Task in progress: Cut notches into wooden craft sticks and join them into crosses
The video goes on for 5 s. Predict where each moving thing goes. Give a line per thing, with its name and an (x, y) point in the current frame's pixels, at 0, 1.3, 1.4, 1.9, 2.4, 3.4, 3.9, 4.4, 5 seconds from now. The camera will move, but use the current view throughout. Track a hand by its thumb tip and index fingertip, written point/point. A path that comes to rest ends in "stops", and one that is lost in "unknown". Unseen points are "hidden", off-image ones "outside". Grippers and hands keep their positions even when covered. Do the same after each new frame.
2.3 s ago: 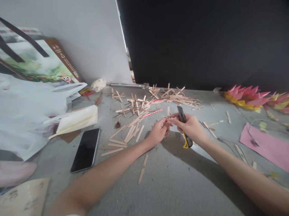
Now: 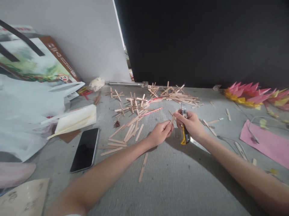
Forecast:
yellow and black utility knife: (185, 126) (185, 135) (186, 135) (196, 125) (199, 130) (190, 137) (195, 136) (203, 137) (215, 139)
short wooden craft stick: (173, 120) (167, 114) (168, 114) (175, 131) stops
left hand: (173, 122)/(170, 132) (166, 120)/(164, 130) (165, 120)/(164, 130) (173, 134)/(170, 138) (175, 136)/(178, 129) (179, 142)/(178, 131) (180, 143)/(178, 132) (179, 142)/(178, 130) (179, 142)/(178, 129)
right hand: (174, 112)/(180, 120) (170, 122)/(175, 129) (170, 121)/(176, 128) (181, 114)/(183, 122) (187, 124)/(191, 128) (182, 136)/(186, 139) (197, 142)/(192, 139) unknown

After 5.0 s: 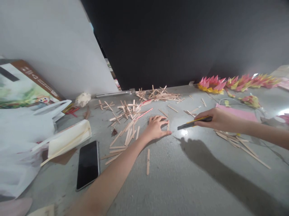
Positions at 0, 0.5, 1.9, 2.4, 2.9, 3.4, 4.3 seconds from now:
yellow and black utility knife: (197, 122) hidden (181, 124) (182, 126) (179, 124) (175, 124) hidden

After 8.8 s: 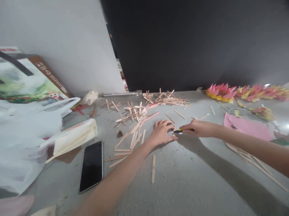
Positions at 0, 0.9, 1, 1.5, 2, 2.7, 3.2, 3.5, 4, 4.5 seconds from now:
yellow and black utility knife: (184, 130) (184, 131) (182, 130) (182, 129) (186, 128) (192, 126) (192, 132) (191, 135) (194, 132) (180, 119)
short wooden craft stick: (173, 133) (174, 132) (173, 132) (174, 132) (173, 131) (174, 127) (175, 122) (171, 123) (178, 127) (175, 126)
left hand: (179, 140)/(175, 132) (179, 138)/(174, 131) (178, 138)/(174, 131) (178, 138)/(177, 127) (178, 138)/(175, 126) (178, 136)/(177, 122) (180, 130)/(174, 116) (170, 126)/(174, 117) (179, 134)/(180, 120) (180, 132)/(176, 124)

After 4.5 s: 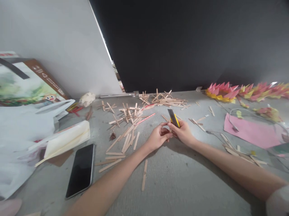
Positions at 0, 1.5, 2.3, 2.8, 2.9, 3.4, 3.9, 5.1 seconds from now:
yellow and black utility knife: (175, 121) (175, 120) (185, 109) (171, 112) (173, 113) (171, 116) stops
short wooden craft stick: (170, 128) (161, 125) (165, 125) (164, 127) stops
left hand: (175, 135)/(171, 126) (162, 123)/(159, 126) (166, 132)/(166, 115) (168, 132)/(162, 115) stops
right hand: (169, 124)/(170, 127) (172, 125)/(175, 118) (183, 105)/(182, 107) (167, 97)/(169, 105) (169, 97)/(172, 109) (167, 106)/(172, 113) (162, 111)/(169, 118) (162, 116)/(169, 119)

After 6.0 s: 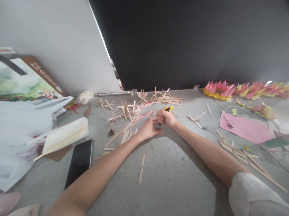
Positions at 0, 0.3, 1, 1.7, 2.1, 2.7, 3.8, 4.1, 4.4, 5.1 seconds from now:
yellow and black utility knife: (166, 115) (167, 115) (161, 117) (171, 115) (166, 116) (166, 115) (171, 120) (170, 123) stops
short wooden craft stick: (161, 127) (161, 126) (161, 128) (160, 126) (161, 126) (160, 127) (150, 114) (152, 115) stops
left hand: (165, 133)/(159, 113) (164, 133)/(156, 110) (164, 131)/(159, 112) (164, 132)/(156, 112) (164, 132)/(157, 112) (163, 132)/(160, 114) (155, 118)/(148, 110) (156, 117)/(151, 110) (157, 118)/(153, 113) (157, 119)/(154, 112)
right hand: (157, 115)/(166, 117) (160, 114)/(167, 117) (155, 120)/(162, 120) (166, 111)/(172, 116) (158, 117)/(166, 119) (161, 108)/(166, 116) (166, 119)/(161, 115) (165, 122)/(159, 117) stops

